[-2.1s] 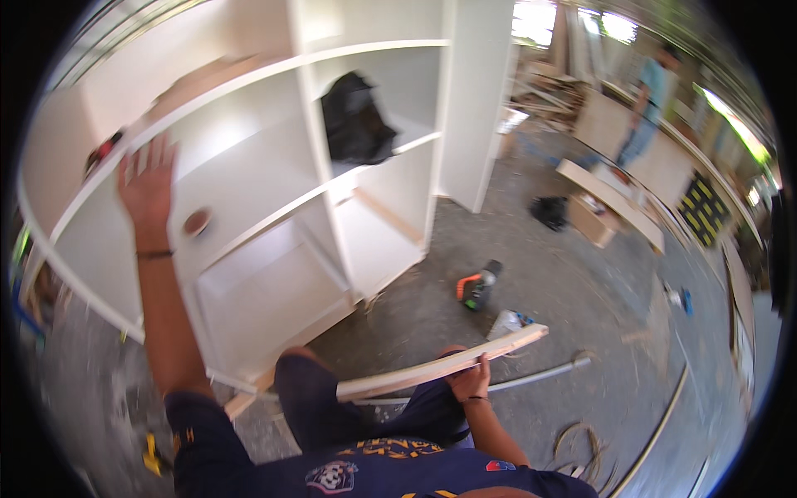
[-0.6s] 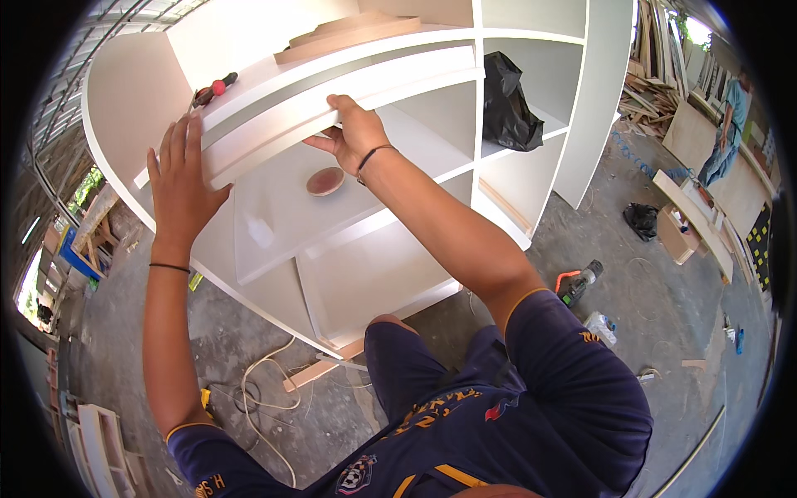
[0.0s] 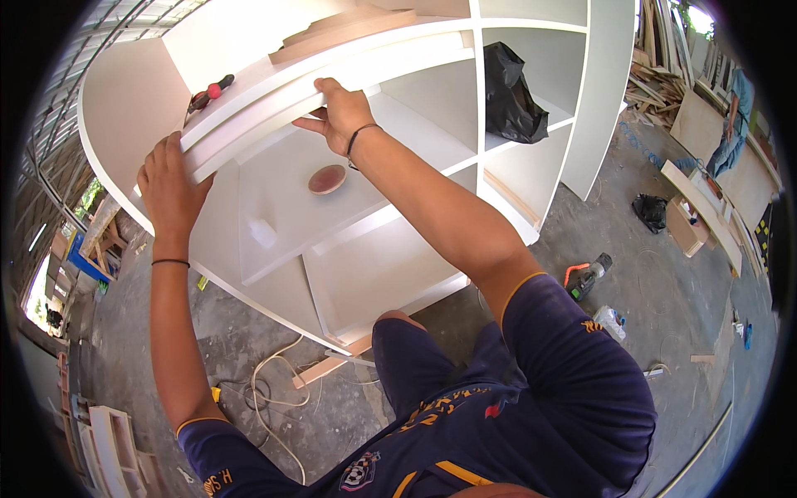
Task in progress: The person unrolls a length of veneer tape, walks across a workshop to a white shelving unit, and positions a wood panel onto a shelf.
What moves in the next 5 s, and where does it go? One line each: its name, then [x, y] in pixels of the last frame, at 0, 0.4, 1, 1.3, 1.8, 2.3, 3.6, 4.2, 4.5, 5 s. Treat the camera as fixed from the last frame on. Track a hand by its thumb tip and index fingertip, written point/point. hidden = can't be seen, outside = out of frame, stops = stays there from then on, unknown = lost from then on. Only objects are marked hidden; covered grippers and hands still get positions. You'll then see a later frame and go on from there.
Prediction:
long white wood panel strip: [311, 91] [313, 95] [310, 93] [310, 94] [306, 97] [300, 100] [304, 96] [308, 97] [310, 98] [294, 103]
left hand: [199, 176]/[176, 130] [201, 174]/[177, 134] [201, 172]/[175, 134] [201, 174]/[175, 134] [201, 172]/[175, 133] [208, 173]/[180, 138] [203, 174]/[177, 136] [201, 174]/[174, 137] [207, 168]/[172, 139] [157, 182]/[173, 161]
right hand: [319, 81]/[310, 91] [319, 83]/[313, 92] [384, 64]/[375, 68] [384, 64]/[375, 70] [386, 65]/[376, 71] [400, 63]/[393, 66] [467, 68]/[496, 35] [467, 64]/[462, 48] [470, 65]/[466, 50] [476, 63]/[469, 46]

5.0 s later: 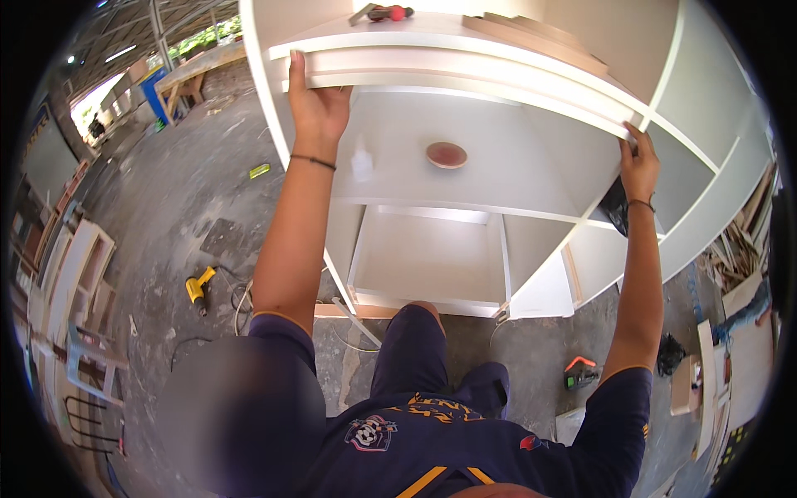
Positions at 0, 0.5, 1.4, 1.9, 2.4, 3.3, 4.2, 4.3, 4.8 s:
long white wood panel strip: [467, 72] [459, 67] [480, 74] [486, 67] [496, 73] [482, 61] [472, 104] [474, 114] [507, 190]
left hand: [295, 56]/[317, 48] [276, 49]/[299, 40] [272, 49]/[291, 42] [270, 49]/[290, 42] [284, 52]/[287, 45] [268, 52]/[289, 49] [270, 86]/[290, 71] [260, 96]/[282, 77] [281, 148]/[308, 123]
right hand: [623, 140]/[625, 124] [621, 139]/[623, 122] [611, 133]/[632, 125] [613, 132]/[627, 128] [614, 141]/[625, 128] [609, 138]/[616, 119] [620, 166]/[625, 151] [620, 178]/[628, 164] [648, 252]/[659, 240]

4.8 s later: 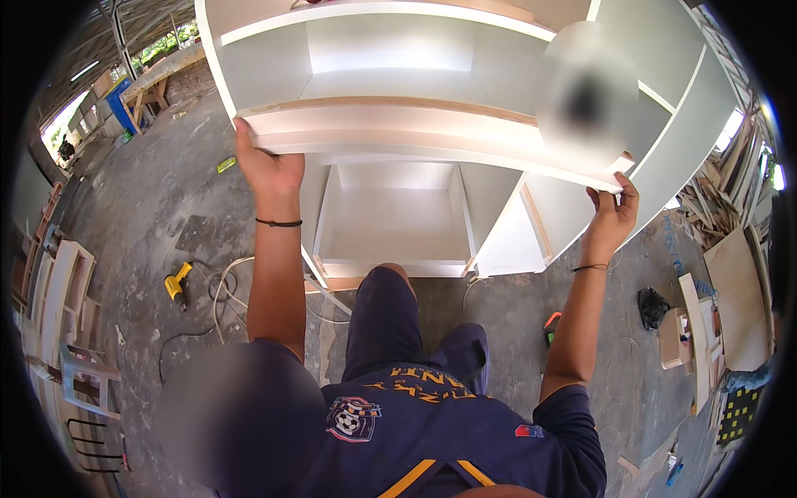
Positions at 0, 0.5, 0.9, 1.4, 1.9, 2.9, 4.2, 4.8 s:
long white wood panel strip: [436, 129] [445, 221] [476, 302] [501, 335] [492, 325] [473, 360] [484, 361] [484, 361]
left hand: [234, 121]/[256, 98] [257, 214]/[287, 193] [365, 265]/[379, 252] [463, 317]/[448, 275] [382, 327]/[374, 306] [388, 341]/[382, 322] [319, 423]/[310, 411] [559, 434]/[543, 433]
right hand: [603, 186]/[614, 174] [613, 250]/[611, 230] [578, 335]/[562, 319] [533, 350]/[526, 342] [510, 331]/[504, 329] [484, 361]/[475, 364] [523, 481]/[515, 484] outside

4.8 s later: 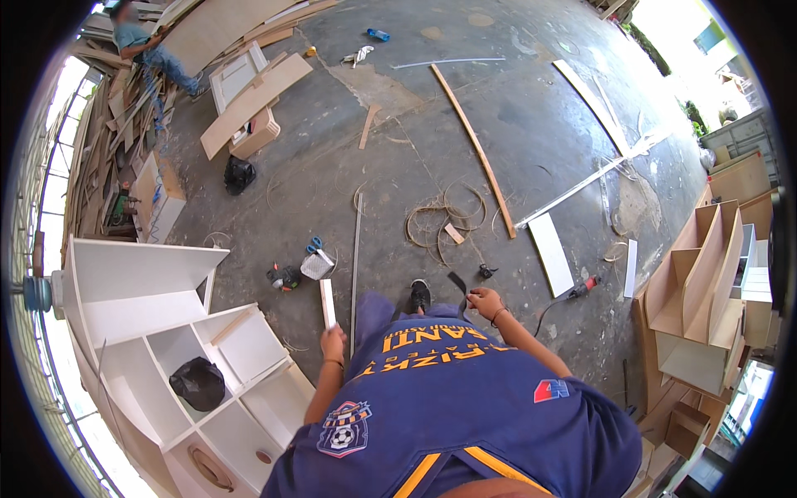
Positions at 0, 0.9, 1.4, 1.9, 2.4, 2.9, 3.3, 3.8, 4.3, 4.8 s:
left hand: [338, 325]/[342, 330] [375, 77]/[375, 85] [380, 60]/[378, 67] outside outside outside outside outside outside outside
right hand: [469, 296]/[470, 294] [503, 171]/[503, 176] [494, 16]/[495, 19] [476, 22]/[480, 29] [485, 3]/[486, 6] outside outside outside outside outside

